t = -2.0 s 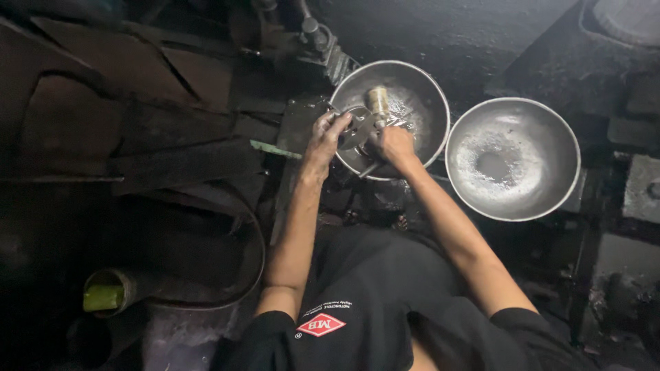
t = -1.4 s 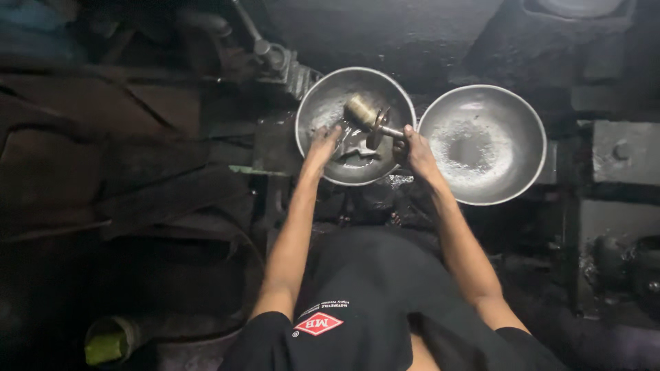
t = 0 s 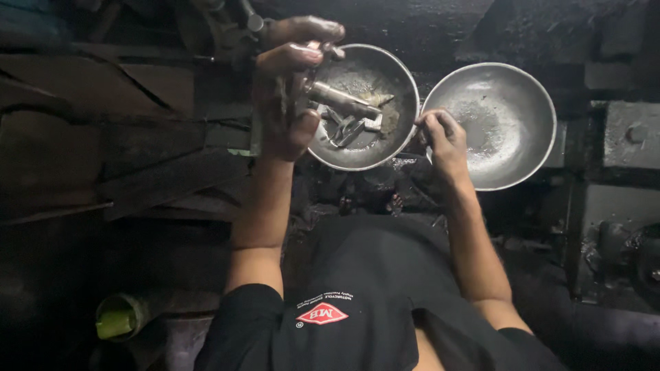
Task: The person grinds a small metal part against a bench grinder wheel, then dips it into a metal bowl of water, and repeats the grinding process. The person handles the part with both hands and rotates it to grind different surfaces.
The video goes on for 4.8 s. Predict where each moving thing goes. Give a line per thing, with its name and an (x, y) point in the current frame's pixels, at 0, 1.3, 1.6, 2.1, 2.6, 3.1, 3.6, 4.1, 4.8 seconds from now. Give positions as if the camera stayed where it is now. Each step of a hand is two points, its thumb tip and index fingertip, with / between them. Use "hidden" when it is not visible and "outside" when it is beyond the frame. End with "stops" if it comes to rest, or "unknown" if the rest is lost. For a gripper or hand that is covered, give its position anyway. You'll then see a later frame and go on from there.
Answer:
round metal disc part with a hub: (307, 91) (313, 57) (290, 73) (230, 88) (295, 152) (358, 152) (537, 310) (611, 337) (608, 313)
left hand: (317, 105)/(310, 62) (270, 35)/(315, 24) (260, 51)/(283, 64) (190, 107)/(215, 76) (287, 130)/(297, 131) (324, 163)/(346, 153) (547, 306)/(548, 300) (634, 355)/(633, 345) (577, 293)/(571, 290)
right hand: (427, 116)/(418, 121) (461, 146)/(452, 151) (445, 145)/(436, 150) (415, 157)/(409, 164) (402, 192)/(394, 197) (447, 233)/(437, 239) (551, 301)/(513, 302) (585, 334)/(574, 318) (599, 311)/(626, 304)

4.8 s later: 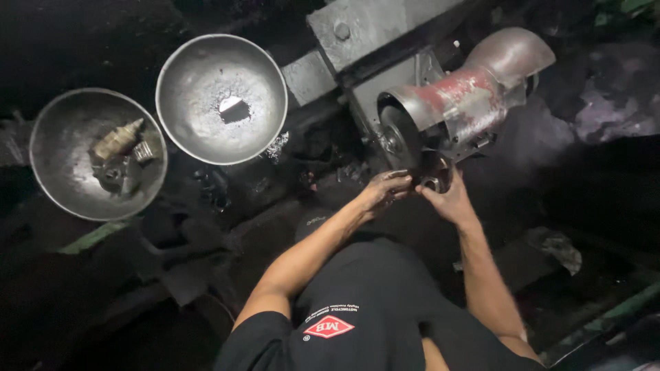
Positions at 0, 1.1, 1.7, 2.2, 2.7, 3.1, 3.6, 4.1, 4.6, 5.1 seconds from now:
round metal disc part with a hub: (435, 175) (430, 174) (428, 193) (417, 179) (406, 179) (402, 175) (403, 168) (400, 174) (404, 168) (406, 176)
left hand: (405, 179)/(408, 173) (410, 184)/(412, 177) (405, 206)/(402, 191) (401, 181)/(407, 181) (390, 179)/(391, 172) (390, 178)/(399, 170) (390, 176)/(398, 166) (382, 187)/(393, 160) (398, 175)/(403, 170) (400, 180)/(403, 177)
right hand: (419, 188)/(436, 159) (428, 182)/(427, 172) (441, 209)/(423, 193) (426, 183)/(406, 177) (404, 184)/(388, 176) (400, 181)/(386, 174) (400, 178)/(386, 170) (406, 196)/(388, 175) (406, 178)/(387, 165) (405, 183)/(388, 178)

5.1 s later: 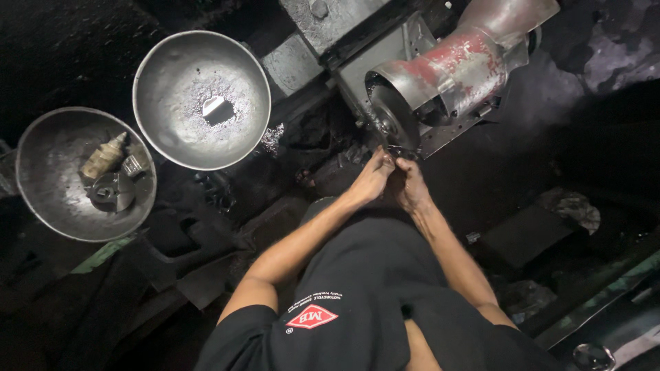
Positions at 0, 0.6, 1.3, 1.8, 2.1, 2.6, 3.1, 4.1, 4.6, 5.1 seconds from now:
round metal disc part with a hub: (400, 153) (399, 155) (428, 181) (393, 149) (393, 144) (410, 157) (433, 184) (410, 152) stops
left hand: (394, 157)/(398, 153) (394, 161)/(398, 157) (400, 179)/(410, 172) (391, 166)/(393, 155) (393, 159)/(392, 147) (411, 166)/(407, 164) (401, 188)/(410, 167) (384, 140)/(405, 163) (383, 136)/(401, 151) (382, 136)/(401, 153)
right hand: (400, 159)/(384, 156) (399, 160)/(389, 158) (420, 201)/(421, 177) (399, 165)/(383, 162) (398, 156)/(382, 163) (412, 168)/(395, 164) (430, 211)/(431, 183) (402, 157)/(401, 157) (400, 150)/(400, 147) (399, 152)/(400, 149)

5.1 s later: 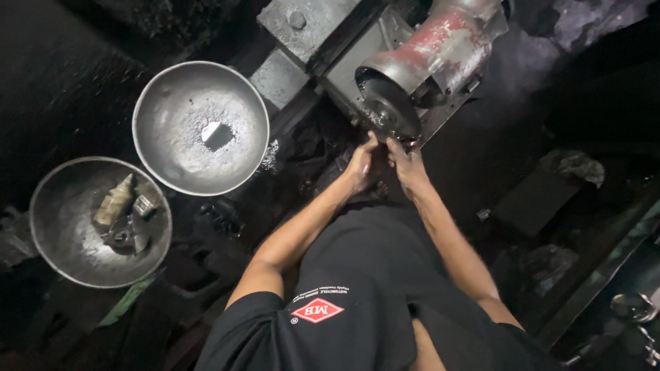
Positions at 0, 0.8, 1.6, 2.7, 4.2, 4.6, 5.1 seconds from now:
round metal disc part with a hub: (397, 140) (381, 193) (430, 154) (451, 135) (442, 133) (451, 135) (452, 137)
left hand: (372, 131)/(392, 143) (361, 175)/(379, 173) (407, 162)/(414, 157) (426, 143)/(429, 137) (425, 137)/(427, 134) (439, 140)/(441, 137) (446, 136)/(437, 128)
right hand: (390, 141)/(390, 139) (384, 219)/(384, 186) (425, 167)/(436, 135) (448, 148)/(458, 114) (452, 135)/(427, 128) (465, 140)/(440, 137) (464, 131)/(438, 132)

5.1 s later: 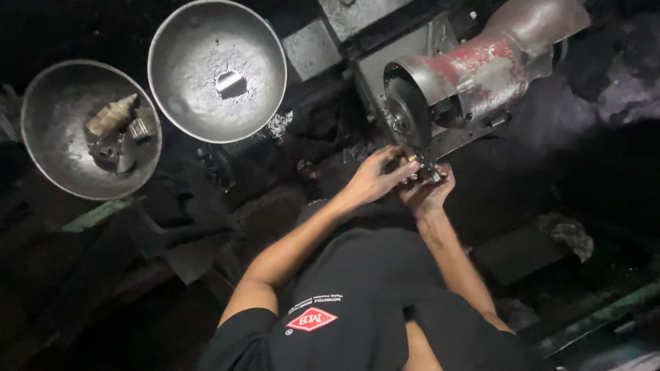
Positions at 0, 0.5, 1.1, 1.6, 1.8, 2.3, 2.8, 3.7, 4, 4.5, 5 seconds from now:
round metal disc part with a hub: (423, 168) (423, 170) (421, 174) (423, 173) (423, 180) (441, 166) (440, 158) (433, 157) (417, 161) (423, 154) (399, 201)
left hand: (414, 167)/(410, 156) (409, 164)/(409, 158) (409, 188)/(407, 167) (406, 165)/(403, 160) (410, 177)/(410, 175) (417, 170)/(423, 175) (415, 157)/(423, 162) (407, 165)/(412, 165) (394, 167)/(399, 164) (399, 159)/(404, 157) (381, 186)/(388, 180)
right hand: (438, 165)/(413, 158) (438, 163)/(413, 166) (435, 178)/(406, 173) (436, 165)/(417, 166) (438, 180)/(410, 179) (427, 181)/(442, 157) (427, 174)/(443, 139) (426, 170)/(425, 155) (410, 169)/(410, 161) (415, 166)/(420, 145) (395, 216)/(397, 189)

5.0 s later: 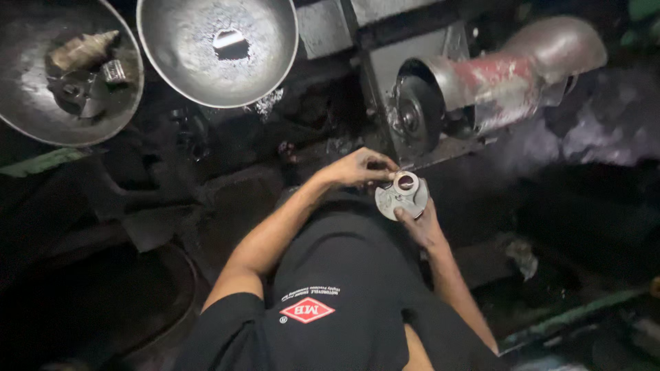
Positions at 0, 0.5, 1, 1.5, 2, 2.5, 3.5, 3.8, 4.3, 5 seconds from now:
round metal disc part with a hub: (402, 197) (421, 174) (428, 165) (411, 167) (429, 169) (424, 170) (427, 171) (427, 168) (428, 171) (423, 168)
left hand: (389, 178)/(394, 174) (398, 176)/(402, 162) (405, 162)/(409, 154) (391, 161)/(395, 152) (404, 165)/(412, 159) (400, 167)/(405, 163) (409, 169)/(409, 175) (414, 163)/(416, 168) (415, 166)/(413, 177) (408, 158)/(406, 166)
right hand: (396, 210)/(401, 184) (413, 182)/(423, 161) (414, 170)/(427, 149) (403, 173)/(414, 157) (412, 174)/(445, 149) (412, 176)/(433, 151) (451, 168)/(416, 159) (448, 167)/(420, 156) (453, 170)/(432, 157) (448, 169)/(419, 156)

